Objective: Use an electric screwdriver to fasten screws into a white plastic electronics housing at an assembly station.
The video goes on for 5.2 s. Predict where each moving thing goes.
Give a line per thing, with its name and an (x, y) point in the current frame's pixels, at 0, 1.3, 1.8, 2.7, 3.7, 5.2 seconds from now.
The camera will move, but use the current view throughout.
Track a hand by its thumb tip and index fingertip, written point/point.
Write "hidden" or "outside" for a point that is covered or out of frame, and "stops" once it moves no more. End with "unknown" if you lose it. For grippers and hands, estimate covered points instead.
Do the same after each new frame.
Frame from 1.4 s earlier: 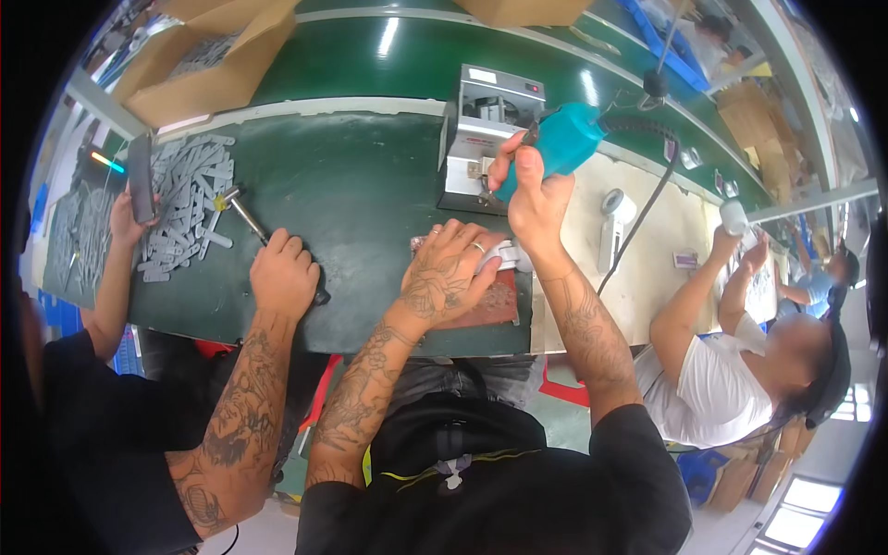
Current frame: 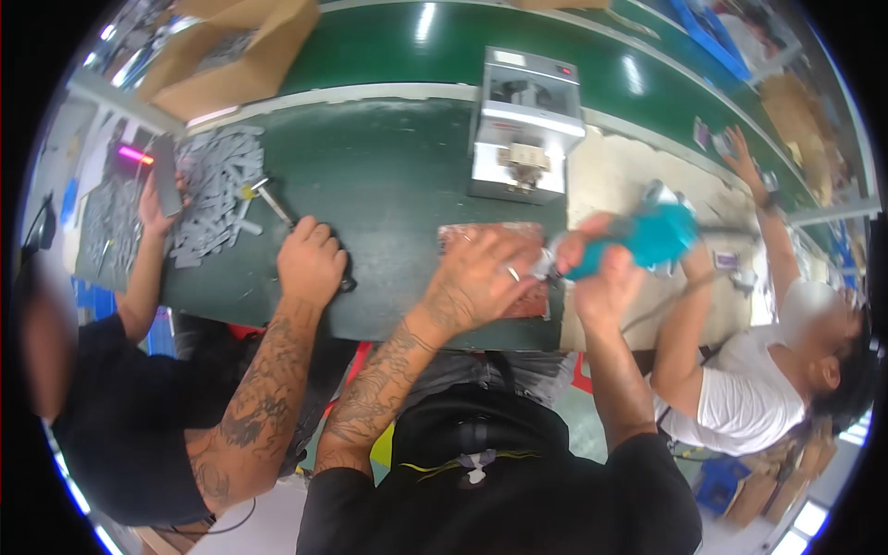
teal electric screwdriver: (635, 241) (660, 340) (636, 267) (586, 134) (614, 185) (632, 209)
white handheld fan housing: (536, 262) (209, 271) stops
white handheld fan housing: hidden (647, 211) (557, 257) (527, 250) stops
left hand: (526, 277)/(526, 250) (639, 224)/(621, 199) (537, 269)/(543, 244) (532, 254)/(529, 232) (532, 262)/(519, 233) (525, 251)/(530, 228)
right hand: (616, 253)/(584, 223) (647, 366)/(618, 310) (618, 277)/(597, 245) (557, 140)/(540, 121) (584, 192)/(561, 184) (601, 216)/(576, 191)

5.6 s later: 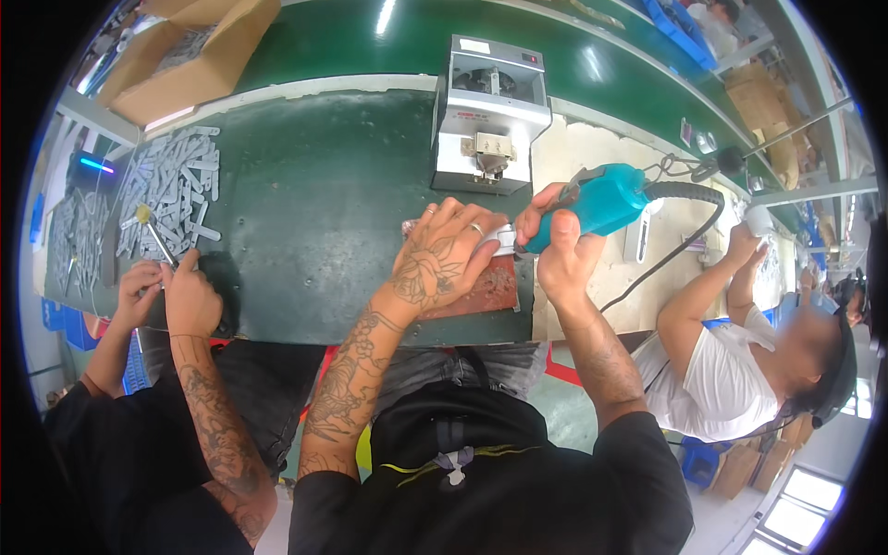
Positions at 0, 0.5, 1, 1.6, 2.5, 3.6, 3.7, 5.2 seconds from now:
teal electric screwdriver: (594, 205) (589, 205) (640, 309) (646, 342) (648, 187) (589, 172) (588, 172) (601, 147)
white handheld fan housing: (498, 239) (498, 239) (323, 196) (248, 197) stops
white handheld fan housing: (640, 233) (640, 233) (640, 233) (637, 213) (504, 241) stops
left hand: (494, 247)/(498, 222) (493, 249)/(496, 222) (310, 222)/(302, 202) (643, 227)/(621, 206) (489, 244)/(491, 221) (503, 256)/(495, 224) (503, 256)/(495, 224) (493, 244)/(493, 218)
right hand: (563, 217)/(534, 196) (563, 221)/(532, 206) (625, 337)/(579, 284) (628, 367)/(600, 312) (626, 198)/(579, 146) (555, 177)/(529, 159) (555, 178)/(529, 160) (556, 145)/(529, 120)

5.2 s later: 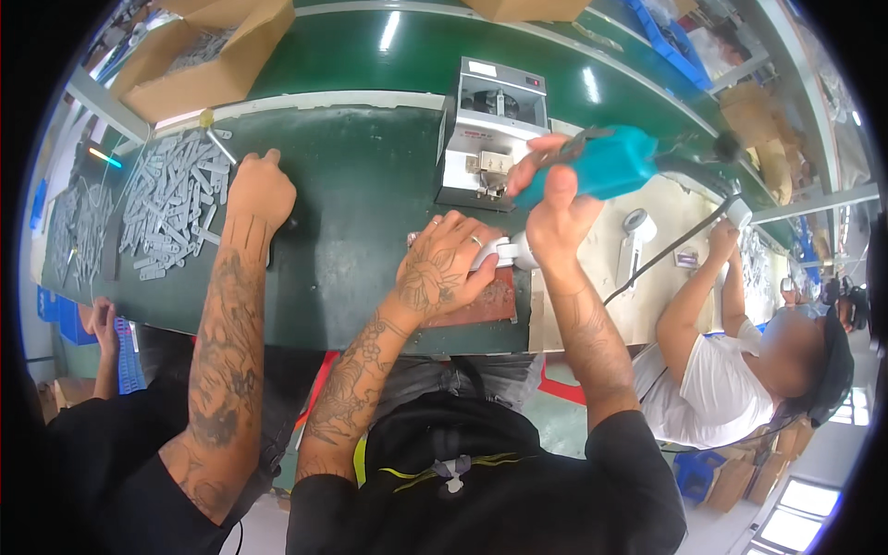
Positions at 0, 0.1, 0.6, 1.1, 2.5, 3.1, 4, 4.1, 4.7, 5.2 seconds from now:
teal electric screwdriver: (594, 166) (581, 144) (564, 148) (595, 217) (619, 304) (612, 308) (611, 321) (613, 325) (622, 326) (619, 195)
white handheld fan housing: (502, 251) (501, 251) (499, 254) (504, 251) (359, 222) (280, 207) (183, 285) stops
white handheld fan housing: (633, 243) (633, 243) (633, 243) (633, 243) (633, 243) (633, 243) (633, 243) (633, 243) (590, 243) (507, 255)
left hand: (492, 258)/(492, 235) (489, 259)/(491, 236) (488, 259)/(492, 235) (493, 262)/(495, 234) (335, 229)/(376, 248) (291, 240)/(269, 233) (522, 237)/(512, 214) (599, 252)/(583, 233) (580, 255)/(572, 234) (495, 259)/(495, 239)
right hand: (554, 164)/(529, 142) (546, 149)/(525, 129) (538, 152)/(518, 146) (561, 225)/(538, 205) (619, 327)/(574, 283) (599, 332)/(561, 286) (592, 341)/(556, 297) (598, 347)/(564, 303) (604, 348)/(580, 304) (598, 199)/(553, 167)

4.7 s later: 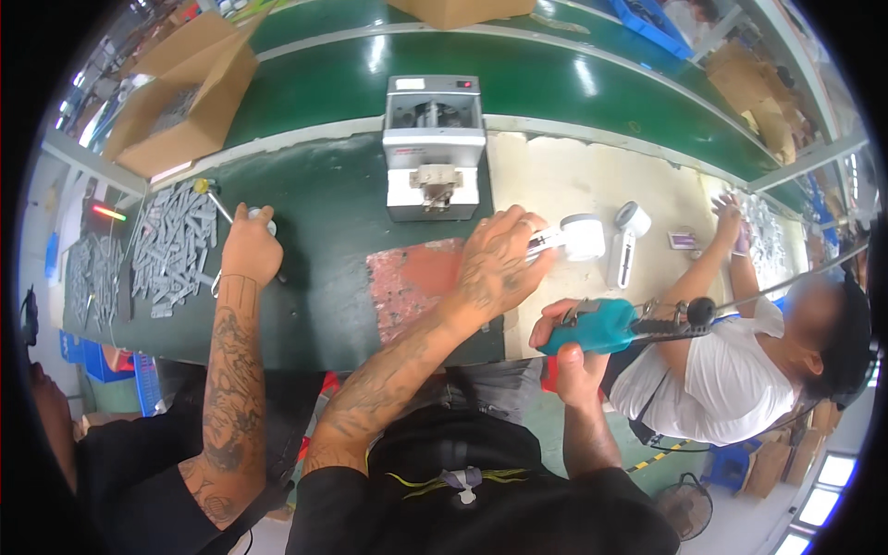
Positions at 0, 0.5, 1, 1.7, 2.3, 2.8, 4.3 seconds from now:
teal electric screwdriver: (591, 327) (551, 185) (478, 140) (507, 182) (509, 183) (510, 184) (539, 188)
white handheld fan housing: (552, 240) (458, 264) (452, 260) (452, 260) (454, 258) (452, 260) (465, 260)
left hand: (549, 254)/(539, 232) (457, 268)/(455, 248) (463, 273)/(453, 244) (461, 275)/(454, 244) (460, 274)/(454, 244) (460, 275)/(452, 247) (454, 270)/(453, 244)
right hand: (564, 354)/(547, 307) (515, 194)/(483, 167) (435, 149)/(435, 145) (470, 196)/(463, 184) unknown

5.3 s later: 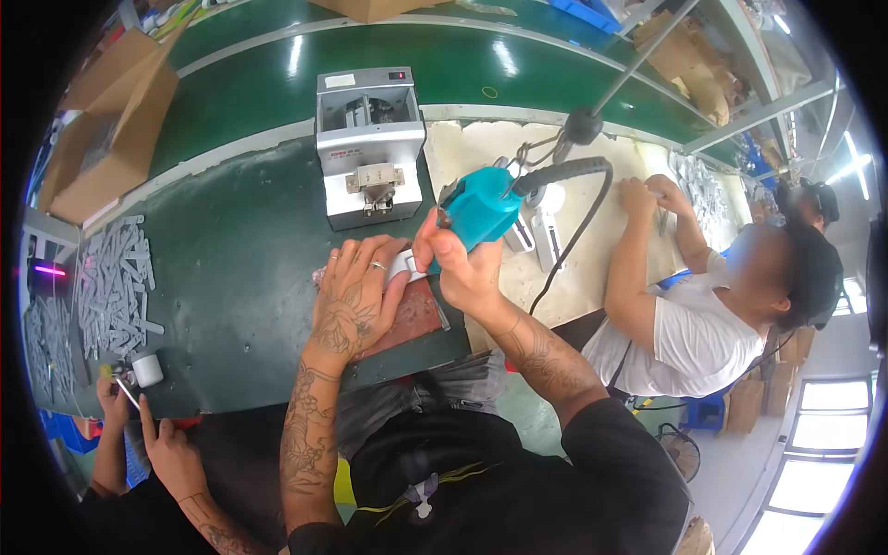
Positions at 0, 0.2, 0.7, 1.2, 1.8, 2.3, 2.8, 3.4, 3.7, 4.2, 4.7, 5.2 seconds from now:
teal electric screwdriver: (477, 210) (495, 205) (585, 345) (615, 332) (620, 311) (602, 246) (565, 263) (534, 276) (528, 275) (526, 276) (521, 271) (540, 267)
white handheld fan housing: (405, 266) (407, 268) (202, 271) (211, 259) (211, 259) (211, 259) (211, 259) hidden hidden hidden hidden hidden
white handheld fan housing: (518, 232) (518, 232) (518, 232) (518, 232) (491, 196) (492, 187) (472, 222) (435, 264) (438, 264) (438, 266) (438, 261) (422, 267)
left hand: (400, 278)/(395, 246) (401, 283)/(398, 251) (213, 303)/(194, 283) (490, 253)/(470, 217) (505, 196)/(474, 185) (500, 204)/(474, 194) (443, 271)/(438, 243) (412, 285)/(407, 262) (411, 286)/(405, 266) (411, 288)/(403, 267) (411, 286)/(405, 263) (415, 286)/(410, 264)
right hand: (426, 237)/(421, 232) (458, 235)/(432, 223) (579, 389)/(534, 328) (603, 380)/(557, 319) (622, 361)/(582, 293) (578, 262)/(558, 222) (541, 285)/(511, 245) (508, 299)/(484, 260) (503, 297)/(480, 260) (497, 296)/(477, 260) (489, 291)/(475, 253) (507, 288)/(487, 249)

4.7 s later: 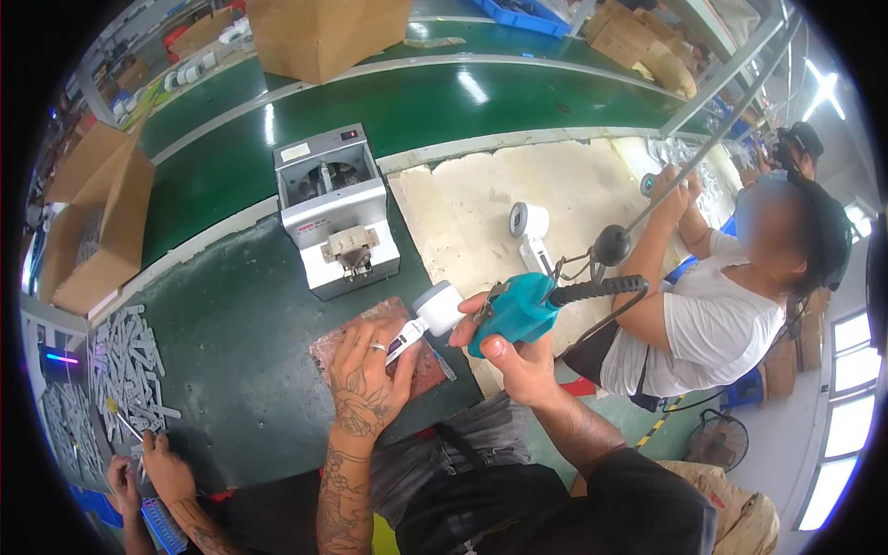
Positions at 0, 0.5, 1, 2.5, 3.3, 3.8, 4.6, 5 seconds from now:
teal electric screwdriver: (516, 312) (535, 304) (529, 261) (410, 229) (411, 170) (371, 189) (456, 249) (431, 261)
white handheld fan housing: (416, 327) (419, 326) (404, 318) (395, 322) (406, 314) (401, 321) (403, 318) (394, 327)
left hand: (412, 344)/(401, 324) (416, 344)/(406, 324) (398, 329)/(388, 311) (390, 327)/(383, 313) (393, 322)/(390, 304) (395, 327)/(392, 310) (396, 326)/(394, 308) (386, 331)/(384, 309)
right hand: (484, 341)/(467, 302) (501, 334)/(479, 295) (513, 286)/(443, 243) (368, 263)/(372, 266) (361, 193)/(352, 188) (330, 219)/(338, 218) (418, 283)/(405, 270) (387, 296)/(392, 295)

